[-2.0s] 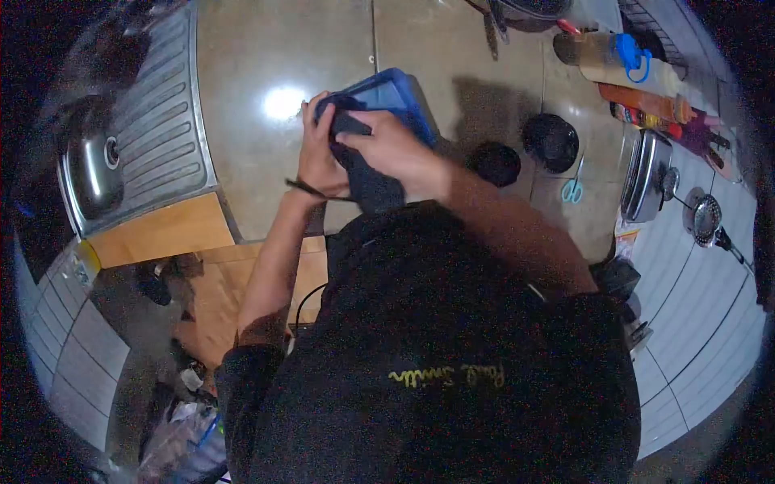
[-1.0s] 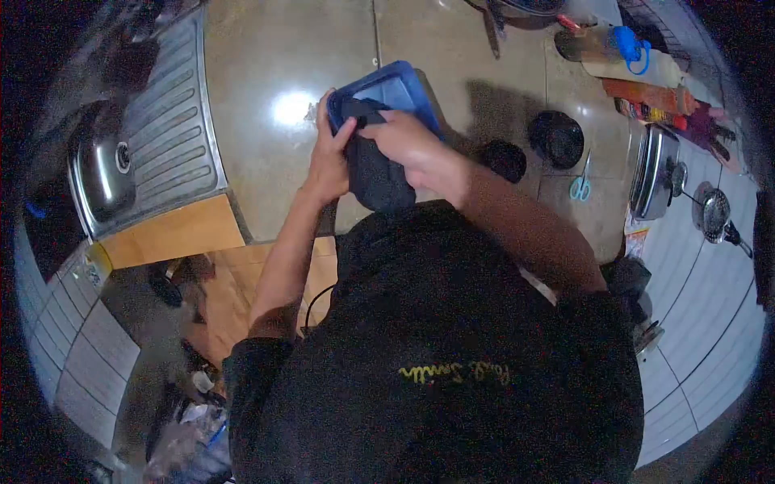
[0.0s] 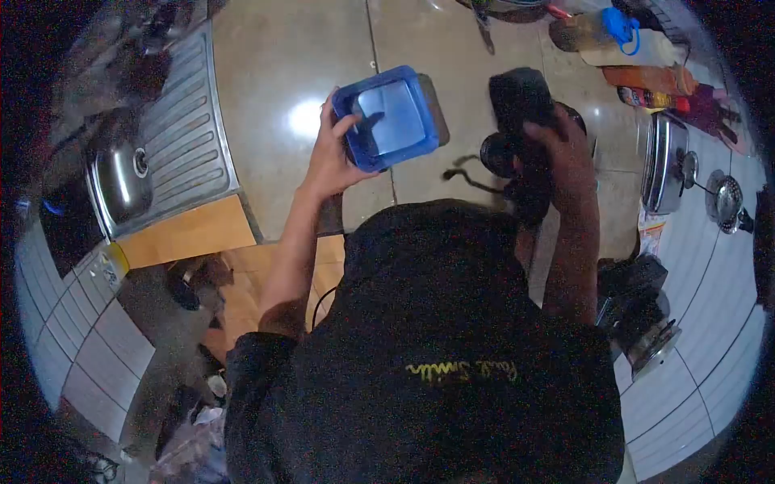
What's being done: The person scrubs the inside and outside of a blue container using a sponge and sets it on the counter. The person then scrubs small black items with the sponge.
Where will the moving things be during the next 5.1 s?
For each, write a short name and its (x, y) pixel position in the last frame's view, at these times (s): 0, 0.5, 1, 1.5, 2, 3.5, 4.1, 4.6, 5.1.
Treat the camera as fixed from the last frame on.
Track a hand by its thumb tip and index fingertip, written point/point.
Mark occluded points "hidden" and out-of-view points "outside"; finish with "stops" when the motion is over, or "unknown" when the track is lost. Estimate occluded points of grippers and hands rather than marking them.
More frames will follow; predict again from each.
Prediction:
blue plastic container: (385, 119) (385, 107) (370, 58) (370, 58) (370, 58) (370, 58) (370, 58) (336, 28) (359, 45)
dark grey cloth-like sponge: (524, 127) (501, 134) (536, 176) (453, 180) (409, 160) (395, 80) (492, 201) (510, 189) (504, 185)
small black dish: (496, 154) (496, 154) (496, 154) (496, 154) (496, 154) (496, 154) (496, 154) (496, 154) (477, 144)
left hand: (386, 169)/(362, 108) (384, 156)/(359, 103) (330, 152)/(301, 117) (400, 196)/(396, 142) (412, 167)/(396, 141) (278, 195)/(272, 182) (283, 72)/(269, 38) (321, 65)/(335, 44) (440, 126)/(437, 107)
right hand: (522, 126)/(525, 106) (526, 124)/(496, 125) (556, 170)/(535, 162) (475, 168)/(460, 155) (408, 186)/(423, 150) (377, 107)/(380, 97) (492, 213)/(490, 192) (509, 189)/(490, 183) (504, 169)/(502, 201)

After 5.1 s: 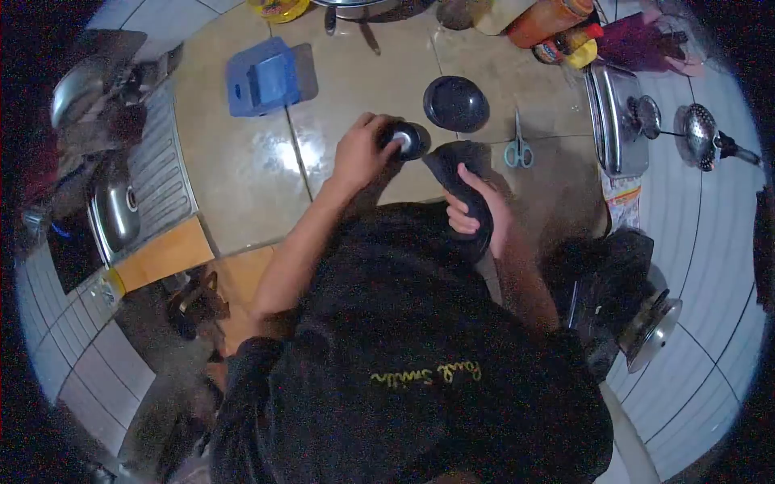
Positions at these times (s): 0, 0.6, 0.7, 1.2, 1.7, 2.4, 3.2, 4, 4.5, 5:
dark grey cloth-like sponge: (463, 184) (443, 163) (426, 146) (382, 146) (375, 153) (381, 153) (347, 184) (356, 164) (359, 153) (347, 170)
small black dish: (401, 139) (379, 141) (386, 138) (367, 133) (326, 154) (278, 182) (269, 173) (281, 174) (239, 178) (264, 185)
left hand: (397, 141)/(393, 123) (360, 134)/(359, 127) (357, 128)/(359, 123) (351, 110)/(389, 107) (360, 121)/(393, 120) (323, 137)/(349, 131) (319, 124)/(356, 123) (328, 123)/(356, 126) (310, 128)/(341, 116) (327, 124)/(365, 123)
right hand: (460, 168)/(464, 201) (436, 156)/(436, 159) (421, 155)/(430, 130) (401, 168)/(385, 134) (386, 168)/(391, 145) (356, 170)/(363, 157) (346, 207)/(340, 178) (346, 183)/(347, 173) (340, 145)/(332, 146) (361, 200)/(341, 168)

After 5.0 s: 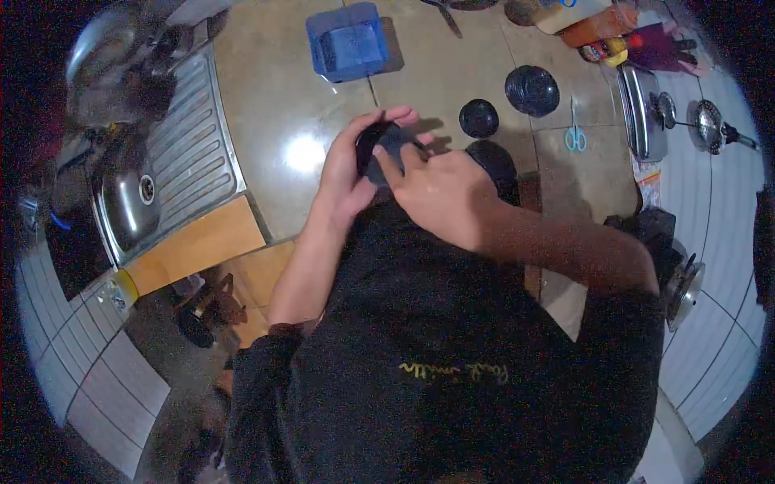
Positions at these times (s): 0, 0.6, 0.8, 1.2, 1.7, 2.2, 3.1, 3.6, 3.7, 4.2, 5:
dark grey cloth-like sponge: (394, 157) (412, 123) (392, 127) (403, 110) (375, 99) (393, 138) (378, 125) (396, 108) (385, 136) (395, 128) (404, 166)
small black dish: (377, 145) (361, 121) hidden hidden hidden (378, 120) (379, 131) (380, 137) stops
left hand: (373, 110)/(409, 112) (338, 114)/(363, 94) (350, 95)/(368, 83) (374, 81)/(404, 79) (356, 69)/(394, 58) (358, 87)/(394, 79) (360, 99)/(400, 93) (349, 105)/(396, 118) (349, 110)/(389, 113) (369, 112)/(405, 111) (363, 107)/(400, 121)
right hand: (408, 187)/(387, 155) (386, 103)/(379, 121) (379, 117)/(382, 129) (396, 117)/(396, 104) (386, 117)/(383, 90) (399, 147)/(384, 123) (390, 154)/(366, 114) (409, 146)/(381, 99) (407, 161)/(372, 117) (417, 170)/(375, 130) (422, 193)/(378, 167)

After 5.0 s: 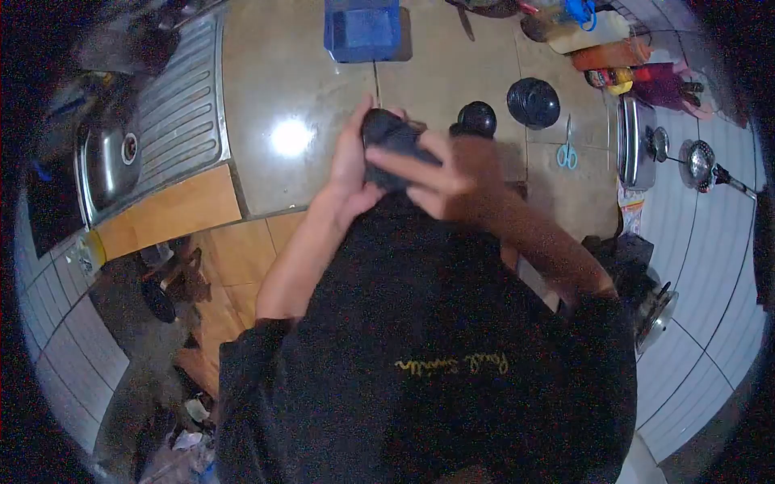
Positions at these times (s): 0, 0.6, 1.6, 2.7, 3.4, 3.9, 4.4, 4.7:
dark grey cloth-like sponge: (400, 157) (413, 123) (369, 143) (428, 174) (466, 197) (474, 147) (428, 144) (462, 144)
small black dish: (381, 127) (359, 117) (357, 126) hidden (324, 117) stops
small black dish: (477, 119) (477, 119) (477, 119) (477, 119) (484, 121) (483, 153) (439, 128) (449, 133)
left hand: (367, 92)/(401, 112) (330, 84)/(380, 59) (343, 92)/(386, 78) (341, 108)/(336, 89) (442, 138)/(457, 126) (421, 122)/(421, 134) (388, 95)/(429, 107) (400, 111)/(404, 106)
right hand: (412, 188)/(374, 154) (402, 171)/(385, 120) (385, 170)/(366, 118) (423, 181)/(420, 167) (459, 201)/(457, 192) (463, 152)/(471, 136) (424, 161)/(430, 126) (454, 145)/(456, 130)

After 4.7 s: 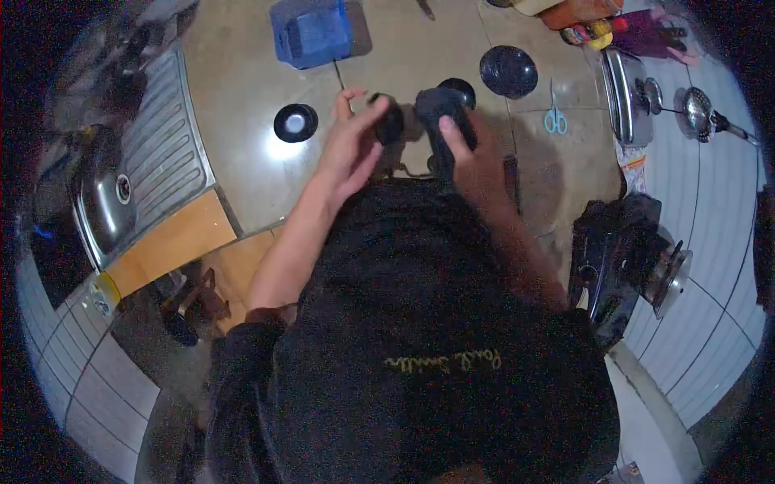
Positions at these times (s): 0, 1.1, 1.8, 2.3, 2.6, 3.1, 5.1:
dark grey cloth-like sponge: (444, 122) (386, 142) (392, 135) (395, 96) (372, 134) (362, 133) (388, 122)
small black dish: (386, 119) (379, 115) (376, 118) (359, 110) (356, 110) (351, 115) hidden
left hand: (375, 100)/(379, 94) (355, 97)/(384, 102) (365, 94)/(396, 102) (339, 81)/(368, 82) (344, 83)/(377, 87) (339, 90)/(372, 90) (354, 105)/(350, 88)
right hand: (436, 125)/(436, 109) (388, 151)/(387, 130) (388, 142)/(389, 121) (388, 104)/(399, 91) (374, 140)/(366, 116) (371, 149)/(357, 126) (388, 87)/(365, 85)

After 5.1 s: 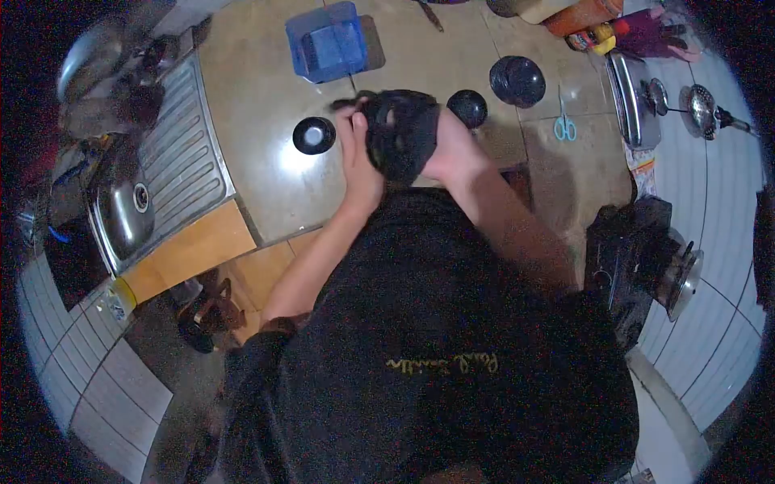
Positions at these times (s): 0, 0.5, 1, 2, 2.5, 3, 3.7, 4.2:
dark grey cloth-like sponge: (403, 133) (396, 135) (423, 137) (383, 112) (429, 125) (348, 156) (336, 138) (279, 162)
small black dish: hidden (382, 128) (385, 116) (367, 114) (383, 114) (348, 134) (325, 123) (280, 131)
left hand: (369, 117)/(365, 101) (362, 109)/(391, 108) (369, 108)/(387, 100) (347, 98)/(387, 100) (368, 104)/(386, 98) (322, 114)/(363, 107) (302, 109)/(330, 96) (244, 146)/(289, 112)
right hand: (402, 99)/(380, 97) (418, 158)/(388, 141) (392, 120)/(395, 140) (395, 136)/(363, 114) (396, 111)/(401, 130) (360, 171)/(342, 146) (347, 152)/(331, 118) (264, 178)/(273, 146)

